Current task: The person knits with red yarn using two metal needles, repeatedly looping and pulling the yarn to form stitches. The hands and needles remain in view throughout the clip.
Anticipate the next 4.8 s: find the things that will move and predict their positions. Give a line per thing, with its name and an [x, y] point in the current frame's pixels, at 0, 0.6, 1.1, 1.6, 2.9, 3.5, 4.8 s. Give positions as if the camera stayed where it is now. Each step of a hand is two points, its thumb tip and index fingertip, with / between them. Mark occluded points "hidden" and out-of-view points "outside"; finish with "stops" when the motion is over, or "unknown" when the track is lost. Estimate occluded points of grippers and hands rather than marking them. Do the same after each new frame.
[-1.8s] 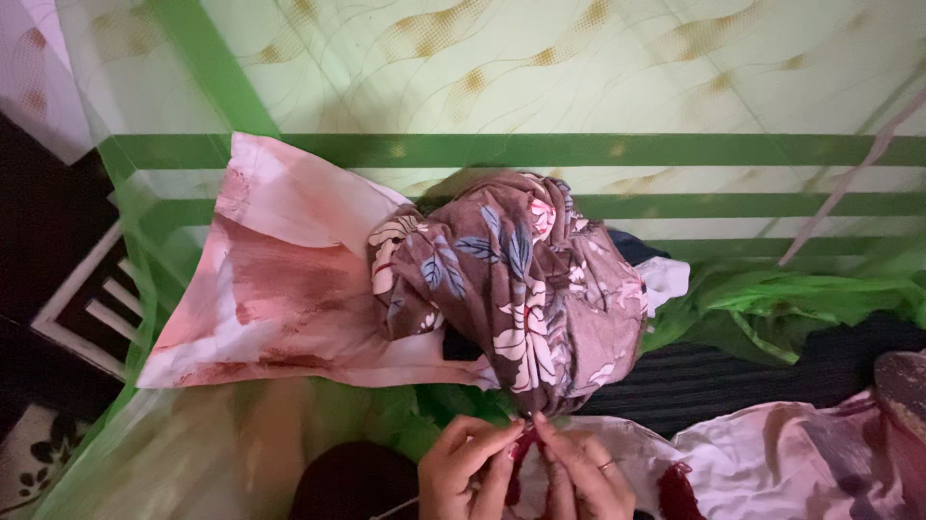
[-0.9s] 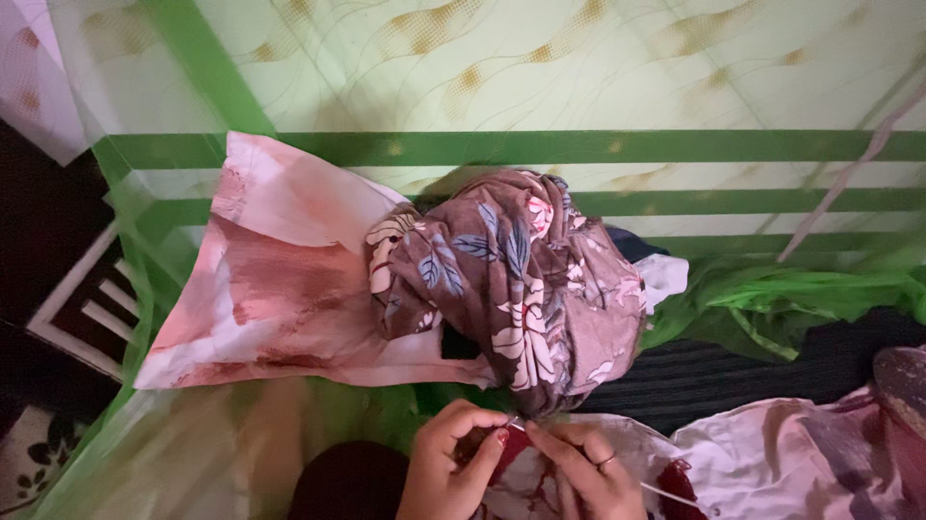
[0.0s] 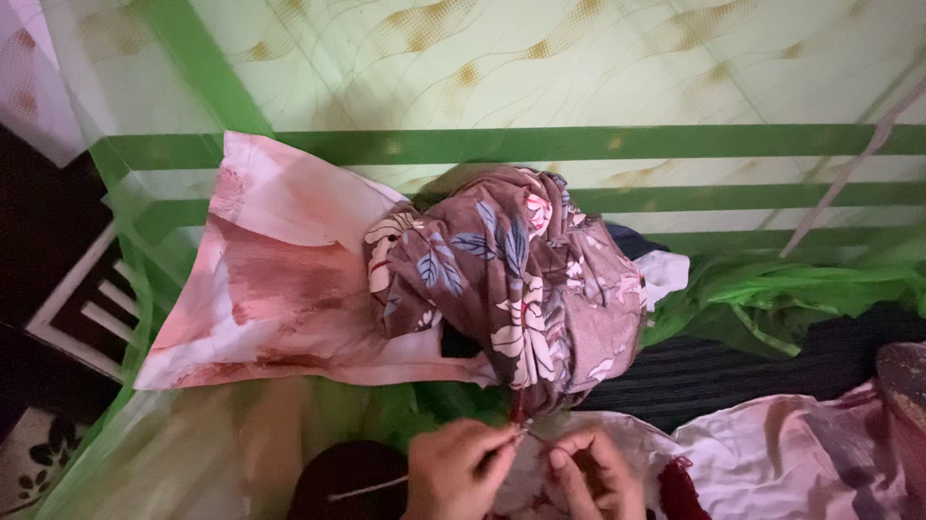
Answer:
red yarn knitting: [518, 416] [521, 478] [517, 438] [525, 442] [513, 419] [526, 482] [515, 435]
metal knitting needle: [427, 469] hidden hidden [452, 471] [434, 471] hidden hidden
metal knitting needle: [514, 383] [587, 454] [568, 466] [568, 468] [512, 379] hidden hidden
left hand: [510, 443]/[504, 430] [504, 467]/[510, 456] [503, 434]/[499, 422] [506, 442]/[509, 421] [504, 443]/[498, 432] [509, 477]/[511, 461] [504, 436]/[503, 417]
right hand: [552, 453]/[555, 450] [543, 457]/[547, 454] [542, 444]/[552, 440] [549, 439]/[543, 415] [543, 461]/[546, 460] [543, 459]/[549, 451] [538, 445]/[527, 419]

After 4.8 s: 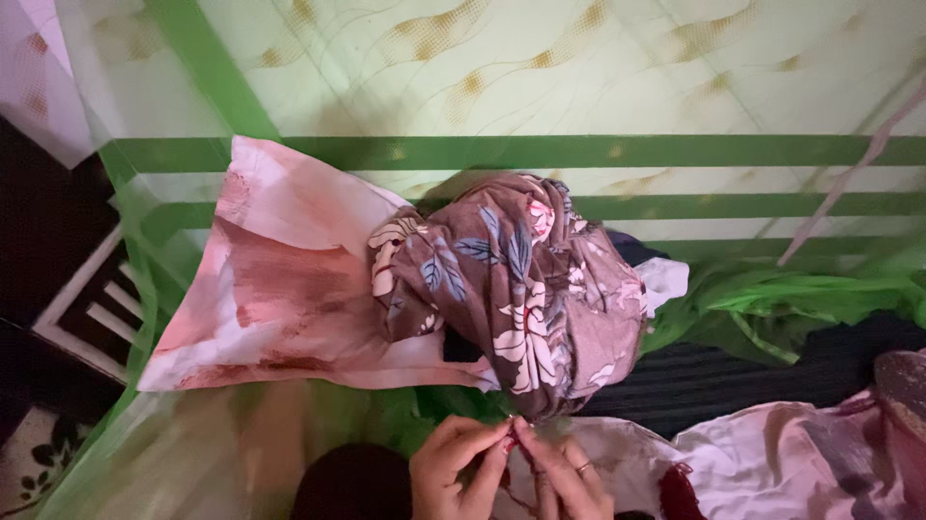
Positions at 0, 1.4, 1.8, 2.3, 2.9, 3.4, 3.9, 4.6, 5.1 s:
red yarn knitting: [515, 439] [516, 475] [503, 421] [518, 491] [510, 453] [526, 444] [509, 455] [516, 468] [506, 428]
metal knitting needle: hidden [455, 467] [410, 481] [456, 488] [449, 472] [442, 477] [446, 474] [451, 470] [412, 481]
metal knitting needle: hidden [586, 473] [489, 355] [579, 467] [568, 473] [566, 472] [578, 476] [597, 486] [486, 364]
left hand: [504, 441]/[503, 421] [509, 460]/[512, 448] [506, 453]/[504, 444] [502, 488]/[507, 471] [491, 443]/[491, 433] [510, 442]/[515, 420] [491, 441]/[496, 431] [508, 462]/[515, 446] [506, 450]/[503, 437]
right hand: [538, 450]/[527, 424] [540, 466]/[548, 457] [531, 482]/[535, 481] [538, 465]/[542, 459] [541, 461]/[549, 456] [550, 450]/[540, 419] [551, 459]/[531, 438] [537, 464]/[537, 451] [521, 476]/[529, 477]

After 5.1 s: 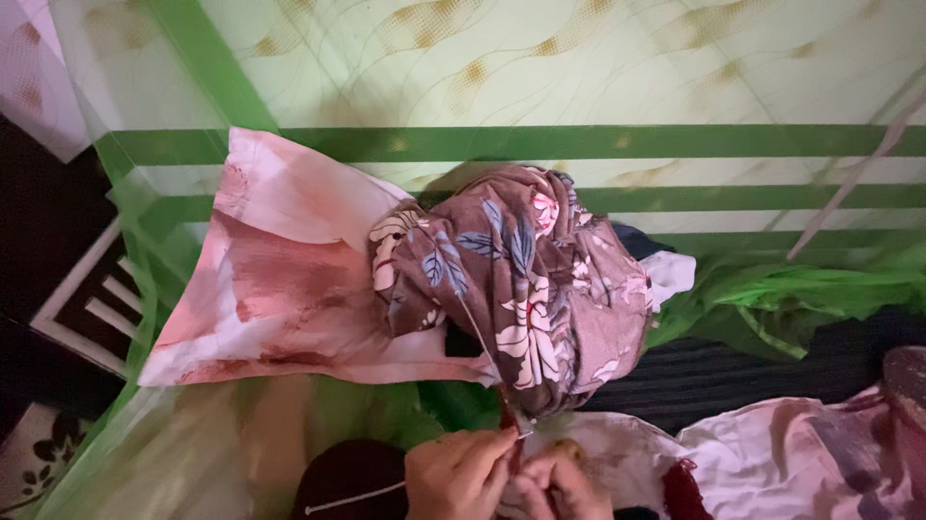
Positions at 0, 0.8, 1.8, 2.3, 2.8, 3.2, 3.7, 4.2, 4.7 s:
red yarn knitting: [509, 425] [525, 481] [534, 444] [520, 455] [521, 472] [522, 430] [523, 490] [526, 473] [528, 444]
metal knitting needle: [414, 478] [443, 488] [447, 477] [450, 477] [454, 477] [441, 474] [453, 488] [456, 477] [458, 471]
metal knitting needle: [489, 361] [603, 464] [579, 474] [590, 482] [604, 478] [541, 393] [567, 446] [608, 463] [573, 474]
left hand: [509, 447]/[506, 434] [506, 470]/[509, 464] [517, 447]/[519, 426] [504, 442]/[507, 434] [512, 465]/[523, 449] [512, 447]/[506, 436] [519, 477]/[511, 465] [507, 460]/[510, 451] [508, 447]/[510, 420]
right hand: [524, 473]/[532, 474] [551, 474]/[566, 465] [556, 454]/[551, 427] [558, 456]/[547, 442] [546, 467]/[544, 453] [556, 457]/[563, 455] [548, 471]/[555, 461] [548, 466]/[561, 460] [548, 452]/[549, 422]

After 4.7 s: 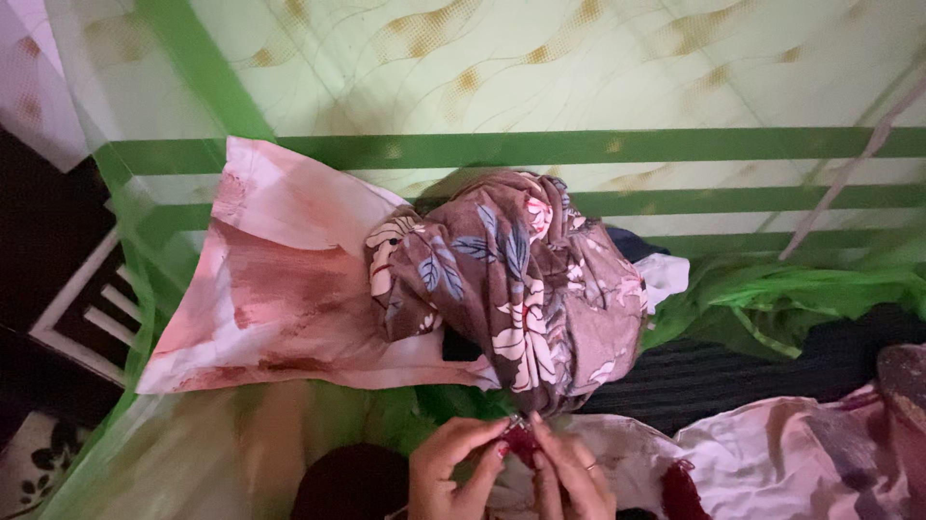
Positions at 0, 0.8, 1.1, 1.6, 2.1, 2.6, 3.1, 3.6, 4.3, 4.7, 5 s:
red yarn knitting: [521, 443] [524, 445] [513, 455] [518, 477] [512, 429] [512, 486] [519, 475] [506, 459] [507, 458] [520, 473] [517, 470]
metal knitting needle: [566, 472] [569, 472] [600, 478] [618, 462] [536, 391] [564, 427] [593, 463] [564, 483] [592, 477] [627, 465] [595, 472]
left hand: [501, 447]/[503, 420] [503, 446]/[505, 434] [498, 448]/[499, 437] [504, 465]/[510, 452] [501, 447]/[496, 436] [504, 473]/[502, 465] [489, 467]/[503, 458] [491, 450]/[489, 435] [488, 447]/[497, 434] [494, 459]/[504, 443] [510, 464]/[524, 445]
right hand: [541, 452]/[541, 421] [548, 447]/[543, 423] [551, 461]/[536, 446] [548, 470]/[535, 455] [546, 459]/[551, 456] [535, 473]/[546, 473] [545, 469]/[553, 463] [532, 454]/[537, 451] [547, 456]/[528, 441] [560, 472]/[534, 451] [537, 466]/[549, 449]

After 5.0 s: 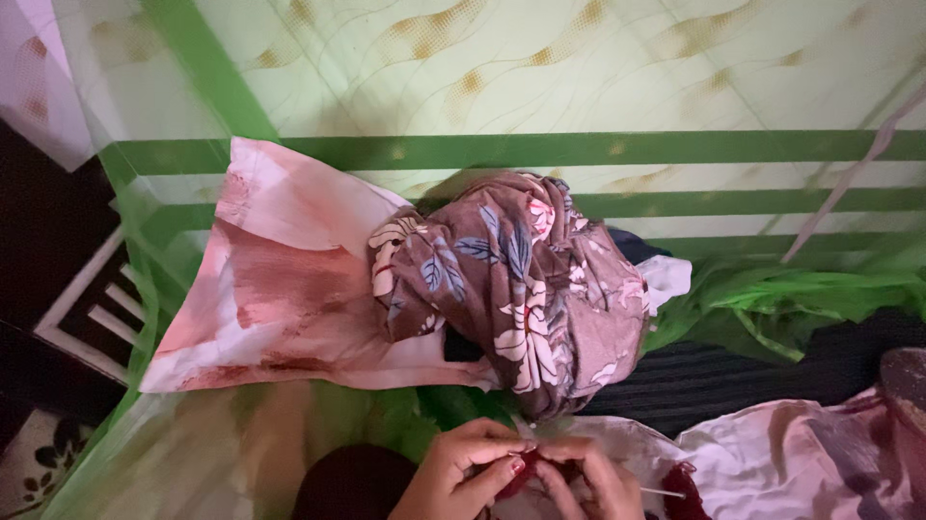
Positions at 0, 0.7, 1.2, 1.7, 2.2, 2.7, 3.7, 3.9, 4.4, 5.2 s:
red yarn knitting: [518, 471] [524, 457] [499, 427] [522, 491] [519, 450] [527, 451] [508, 456] [511, 457] [517, 462] [521, 487]
metal knitting needle: [459, 471] [459, 478] [426, 486] [462, 496] [458, 474] [433, 474] hidden hidden [457, 470] hidden
metal knitting needle: [596, 474] [590, 462] [502, 368] [595, 450] [568, 473] [571, 474] [587, 480] [605, 477] [583, 478] [591, 475]
left hand: [512, 465]/[526, 446] [509, 455]/[512, 438] [505, 462]/[501, 446] [494, 487]/[509, 476] [502, 445]/[500, 431] [510, 448]/[509, 425] [492, 445]/[497, 435] [490, 445]/[496, 437] [500, 459]/[507, 446] [506, 483]/[504, 476]
right hand: [538, 467]/[550, 451] [552, 460]/[557, 450] [535, 475]/[535, 473] [547, 475]/[554, 470] [541, 452]/[548, 438] [550, 451]/[538, 421] [557, 458]/[532, 440] [559, 467]/[531, 444] [539, 463]/[545, 449] [536, 479]/[544, 473]

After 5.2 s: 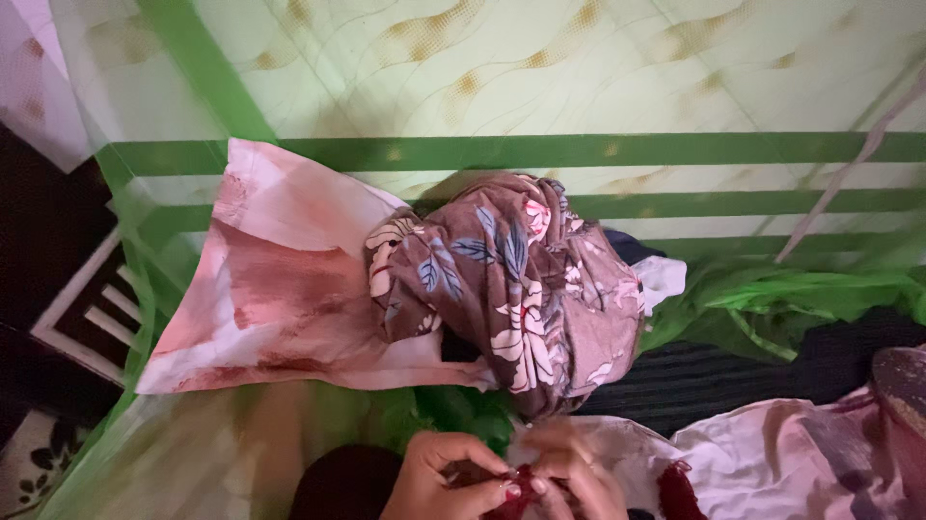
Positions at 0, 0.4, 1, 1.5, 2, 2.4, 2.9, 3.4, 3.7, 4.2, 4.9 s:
red yarn knitting: [518, 490] [520, 487] [518, 460] [510, 468] [523, 491] [513, 477] [496, 430] [522, 498] [520, 483] [518, 457] [512, 466]
metal knitting needle: hidden hidden [449, 482] [447, 483] [445, 484] [433, 486] [418, 489] [459, 493] [448, 477] stops
metal knitting needle: [588, 476] [592, 475] [562, 475] [601, 486] [620, 480] [582, 486] [478, 364] [550, 432] [592, 472] [560, 470] [566, 479]
left hand: [503, 486]/[502, 478] [488, 476]/[497, 468] [501, 454]/[503, 438] [489, 455]/[499, 442] [496, 474]/[509, 465] [507, 470]/[518, 450] [503, 454]/[499, 447] [503, 492]/[512, 477] [490, 476]/[495, 463] [503, 452]/[504, 432] [499, 449]/[500, 432]
right hand: [534, 481]/[541, 475] [542, 479]/[549, 471] [540, 456]/[535, 433] [546, 468]/[531, 454] [547, 478]/[538, 467] [528, 466]/[537, 454] [536, 478]/[544, 476] [535, 475]/[542, 471] [543, 475]/[554, 468] [539, 461]/[543, 436] [535, 463]/[520, 438]

